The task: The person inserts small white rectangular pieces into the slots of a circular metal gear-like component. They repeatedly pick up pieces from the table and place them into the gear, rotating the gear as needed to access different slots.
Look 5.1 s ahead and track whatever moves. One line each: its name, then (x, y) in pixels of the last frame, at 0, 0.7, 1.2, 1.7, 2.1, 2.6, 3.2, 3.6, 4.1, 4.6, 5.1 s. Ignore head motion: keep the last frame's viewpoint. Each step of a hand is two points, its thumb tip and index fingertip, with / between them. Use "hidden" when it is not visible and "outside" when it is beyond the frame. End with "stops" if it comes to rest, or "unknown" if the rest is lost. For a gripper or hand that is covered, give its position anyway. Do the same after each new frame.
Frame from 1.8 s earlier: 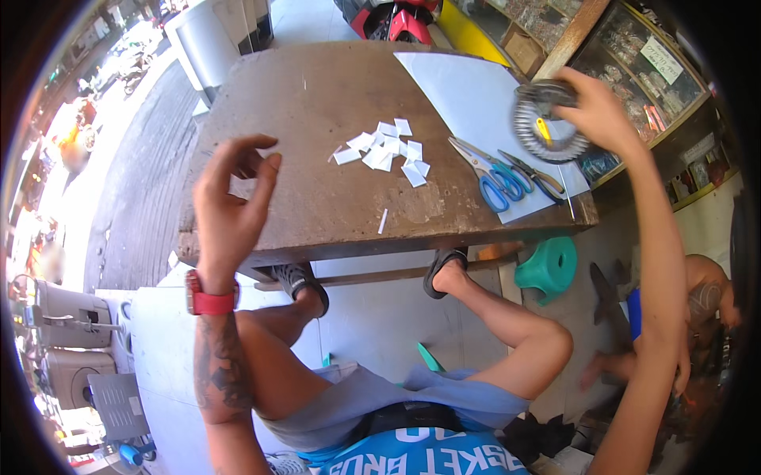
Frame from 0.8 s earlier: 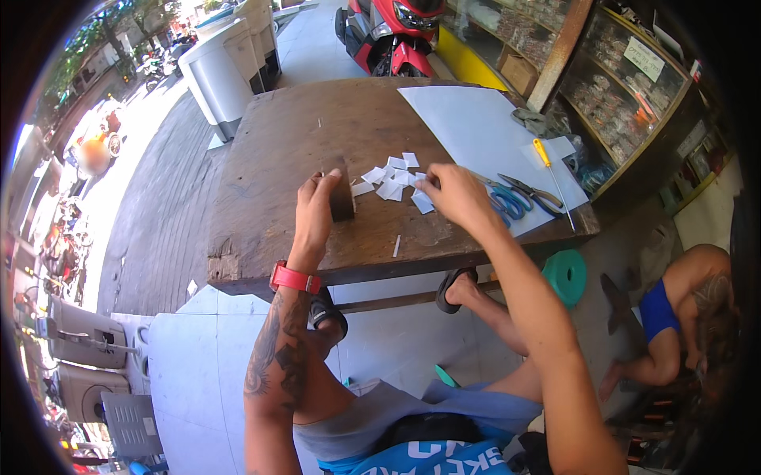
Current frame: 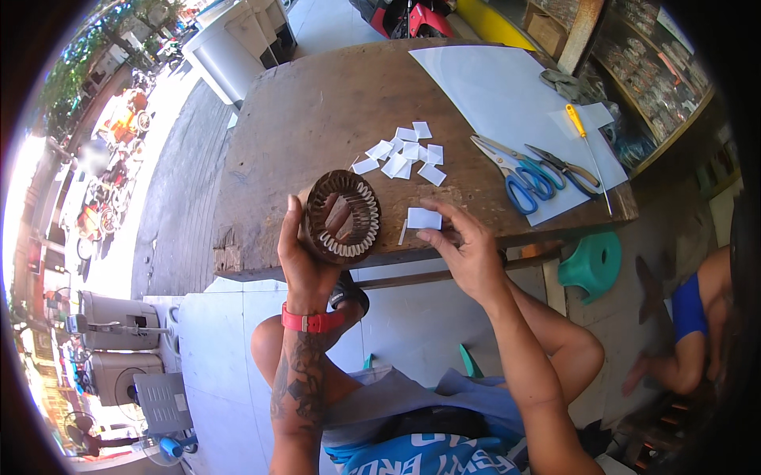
slotted metal stator ring: (341, 217) (335, 198) (343, 225) (358, 230) (361, 231) (363, 230) (362, 228) (384, 176) (389, 169) (394, 160) (393, 156)
small white paper piece: (423, 218) (431, 214) (401, 237) (394, 238) (404, 239) (405, 240) (423, 368) (423, 368) (423, 368) hidden hidden
left hand: (285, 201)/(322, 185) (307, 168)/(320, 189) (301, 188)/(324, 185) (321, 185)/(338, 180) (330, 182)/(345, 178) (334, 183)/(348, 179) (336, 179)/(347, 178) (371, 113)/(363, 117) (352, 158)/(385, 138) (349, 177)/(344, 140) (307, 168)/(383, 141)
right hand: (424, 232)/(426, 214) (428, 219)/(434, 207) (398, 242)/(402, 229) (394, 251)/(394, 236) (397, 248)/(392, 226) (399, 247)/(399, 227) (439, 285)/(435, 274) (443, 311)/(442, 303) (444, 362)/(443, 357) (451, 396)/(449, 394) (457, 383)/(455, 381)

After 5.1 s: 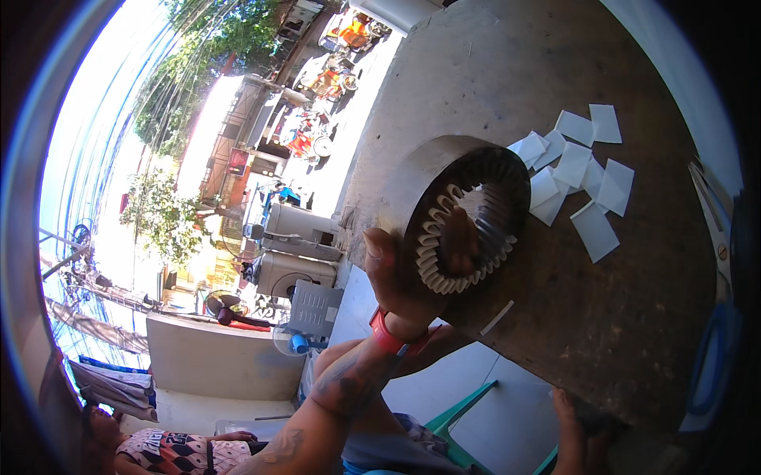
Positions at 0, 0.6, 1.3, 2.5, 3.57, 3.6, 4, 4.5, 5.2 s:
slotted metal stator ring: (458, 216) (458, 219) (454, 218) (451, 228) (465, 252) (461, 253) (430, 248) (431, 253) (426, 258)
small white paper piece: hidden hidden hidden hidden (350, 397) (331, 393) (378, 299) (356, 284) (357, 287)
left hand: (328, 235)/(447, 194) (320, 242)/(438, 205) (320, 234)/(438, 243) (316, 278)/(435, 225) (439, 206)/(471, 193) (433, 207)/(467, 196) (387, 208)/(426, 201) (384, 217)/(421, 205) (390, 225)/(424, 208)
right hand: (542, 434)/(545, 431) (545, 427)/(547, 424) (547, 417)/(551, 414) (549, 398)/(554, 395) (508, 372)/(520, 352) (505, 371)/(518, 350) (500, 292)/(515, 265) (491, 275)/(486, 260) (495, 282)/(488, 265)

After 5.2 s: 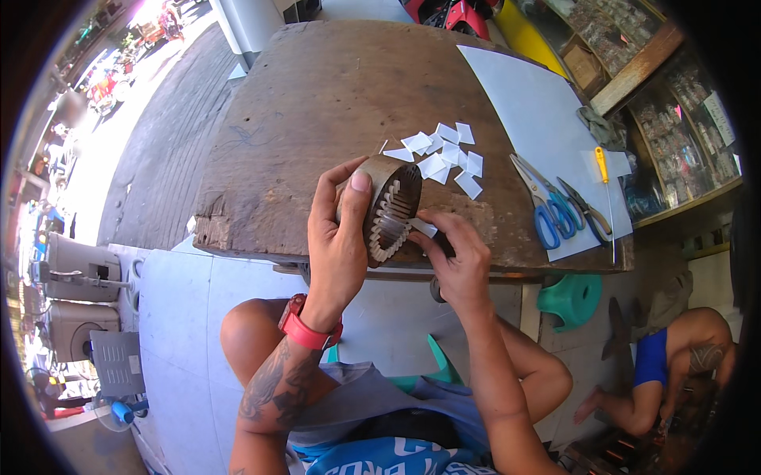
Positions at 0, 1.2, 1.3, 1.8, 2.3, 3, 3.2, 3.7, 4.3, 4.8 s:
small white paper piece: (468, 184) (468, 184) (468, 184) (468, 184) (464, 184) (456, 234) (430, 225) (423, 223) (409, 223) (430, 216)
left hand: (356, 173)/(366, 161) (349, 161)/(381, 178) (349, 162)/(381, 179) (355, 164)/(378, 178) (368, 172)/(377, 187) (361, 157)/(373, 150) (349, 155)/(365, 147) stops
right hand: (421, 233)/(423, 215) (420, 230)/(427, 209) (425, 235)/(432, 213) (405, 244)/(410, 221) (471, 195)/(488, 190) (453, 241)/(461, 220) (427, 242)/(438, 211) (413, 225)/(424, 210) (412, 234)/(412, 215) (420, 224)/(432, 200)

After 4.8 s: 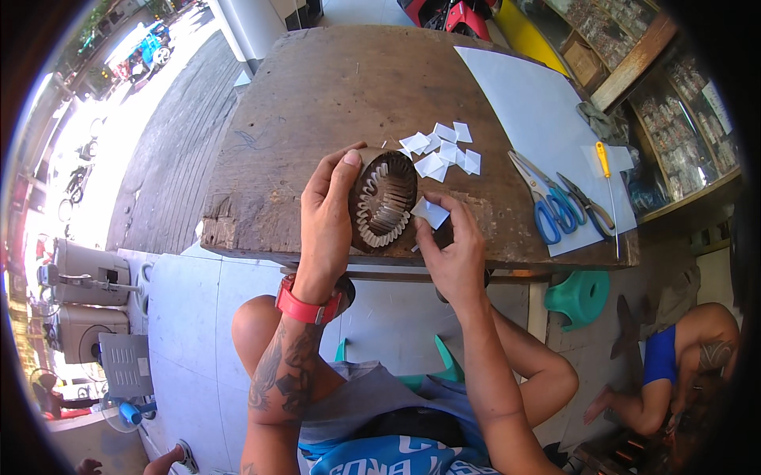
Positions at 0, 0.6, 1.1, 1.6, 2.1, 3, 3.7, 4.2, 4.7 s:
slotted metal stator ring: (384, 199) (389, 201) (400, 205) (392, 203) (383, 201) (392, 203) (402, 206) stops
small white paper piece: (429, 213) (435, 209) (470, 202) (451, 224) (433, 220) (416, 216) stops
left hand: (348, 154)/(365, 149) (362, 156)/(374, 149) (387, 163)/(388, 155) (367, 154)/(377, 153) (347, 156)/(362, 153) (364, 157)/(371, 152) (386, 164)/(384, 159) (400, 175)/(385, 186) (394, 187)/(402, 163)
right hand: (419, 220)/(431, 197) (432, 209)/(438, 197) (468, 203)/(476, 203) (446, 234)/(447, 202) (425, 223)/(434, 207) (416, 223)/(417, 205) (422, 228)/(427, 211) (418, 241)/(422, 218) (414, 247)/(419, 219)

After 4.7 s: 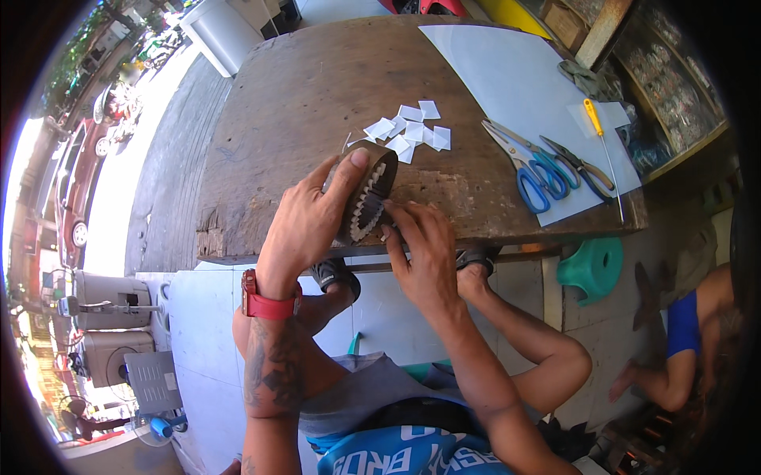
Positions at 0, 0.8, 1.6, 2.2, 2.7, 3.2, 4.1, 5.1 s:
slotted metal stator ring: (369, 192) (367, 192) (365, 193) (365, 193) (368, 191) (337, 181) (347, 183) (354, 183)
small white paper piece: (441, 138) (441, 138) (441, 138) (441, 138) (441, 138) (470, 160) (389, 203) (382, 195)
left hand: (351, 176)/(362, 151) (344, 192)/(366, 148) (351, 155)/(331, 136) (340, 188)/(363, 149) (358, 169)/(361, 139) (302, 135)/(327, 131) (311, 135)/(335, 130) (322, 132)/(341, 134)
right hand: (390, 233)/(391, 204) (396, 220)/(395, 199) (395, 228)/(392, 201) (394, 231)/(390, 203) (428, 175)/(433, 161) (472, 155)/(472, 143) (384, 208)/(386, 192) (393, 210)/(395, 187)

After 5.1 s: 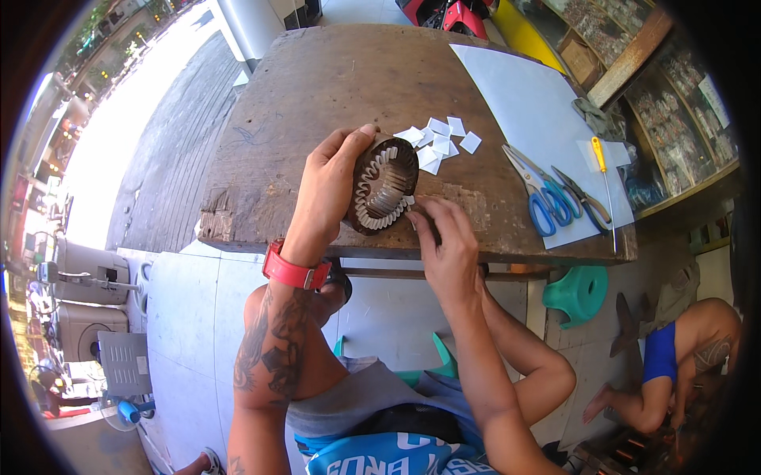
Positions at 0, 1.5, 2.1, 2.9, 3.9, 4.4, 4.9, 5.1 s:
small white paper piece: (408, 201) (425, 208) (418, 205) (418, 196) (423, 201) (409, 196) (415, 193) (416, 193)
right hand: (415, 217)/(420, 195) (429, 219)/(431, 189) (410, 207)/(416, 191) (417, 206)/(418, 187) (420, 206)/(426, 184) (418, 205)/(414, 186) (411, 200)/(412, 179) (416, 202)/(419, 183)

